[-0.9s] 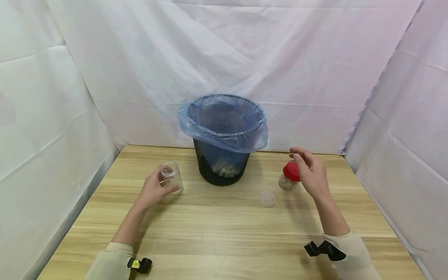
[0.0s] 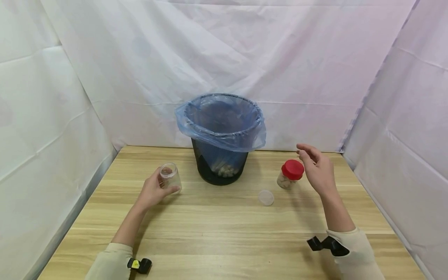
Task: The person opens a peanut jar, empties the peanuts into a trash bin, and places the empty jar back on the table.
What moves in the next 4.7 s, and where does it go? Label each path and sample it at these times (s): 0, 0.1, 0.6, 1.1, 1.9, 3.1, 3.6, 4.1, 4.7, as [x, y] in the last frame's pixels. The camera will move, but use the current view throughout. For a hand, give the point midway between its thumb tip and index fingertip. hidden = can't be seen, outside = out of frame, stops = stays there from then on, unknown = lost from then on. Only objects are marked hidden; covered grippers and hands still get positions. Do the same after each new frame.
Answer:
left hand: [174, 180] [174, 179] [164, 168] [166, 160] [210, 179] [267, 177] [281, 174] [290, 176] [292, 177]
right hand: [300, 148] [300, 148] [302, 147] [302, 148] [314, 153] stops

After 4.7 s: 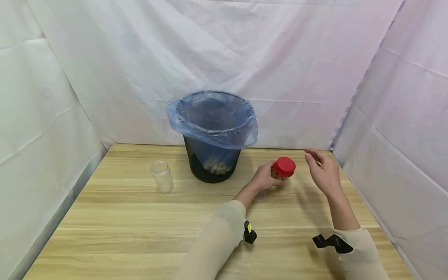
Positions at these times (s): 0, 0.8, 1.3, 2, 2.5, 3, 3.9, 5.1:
clear jar of peanuts: [279, 174] [276, 173] [267, 179] [250, 180] [247, 178] [251, 182] [256, 184] [256, 184]
red jar lid: [285, 166] [281, 166] [275, 173] [259, 173] [257, 171] [265, 176] [268, 177] [270, 178]
left hand: [284, 174] [281, 175] [273, 182] [257, 183] [253, 181] [256, 183] stops
right hand: [307, 151] [307, 151] [307, 152] [306, 151] [297, 154] [273, 167] [266, 174] [269, 173]

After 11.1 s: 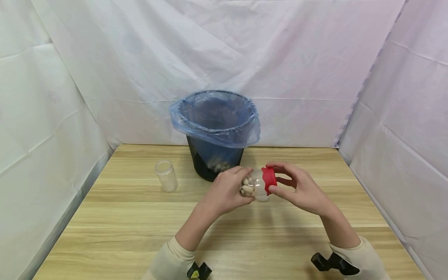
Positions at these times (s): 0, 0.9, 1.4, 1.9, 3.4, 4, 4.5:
clear jar of peanuts: [253, 184] [254, 183] [254, 184] [255, 184] [253, 180] [245, 171] [243, 169]
red jar lid: [270, 180] [270, 180] [270, 181] [271, 181] [276, 177] [280, 172] [281, 174]
left hand: [254, 186] [255, 186] [255, 187] [255, 187] [251, 183] [244, 175] [242, 173]
right hand: [269, 178] [269, 176] [270, 177] [270, 176] [277, 174] [281, 170] [278, 174]

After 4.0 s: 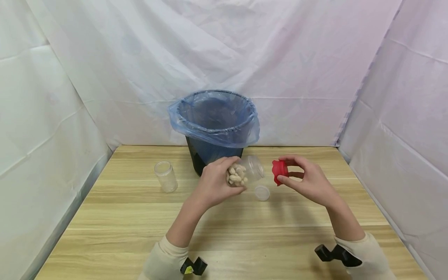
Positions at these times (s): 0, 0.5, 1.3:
red jar lid: [280, 172] [280, 173] [282, 182]
right hand: [280, 169] [278, 173] [279, 182]

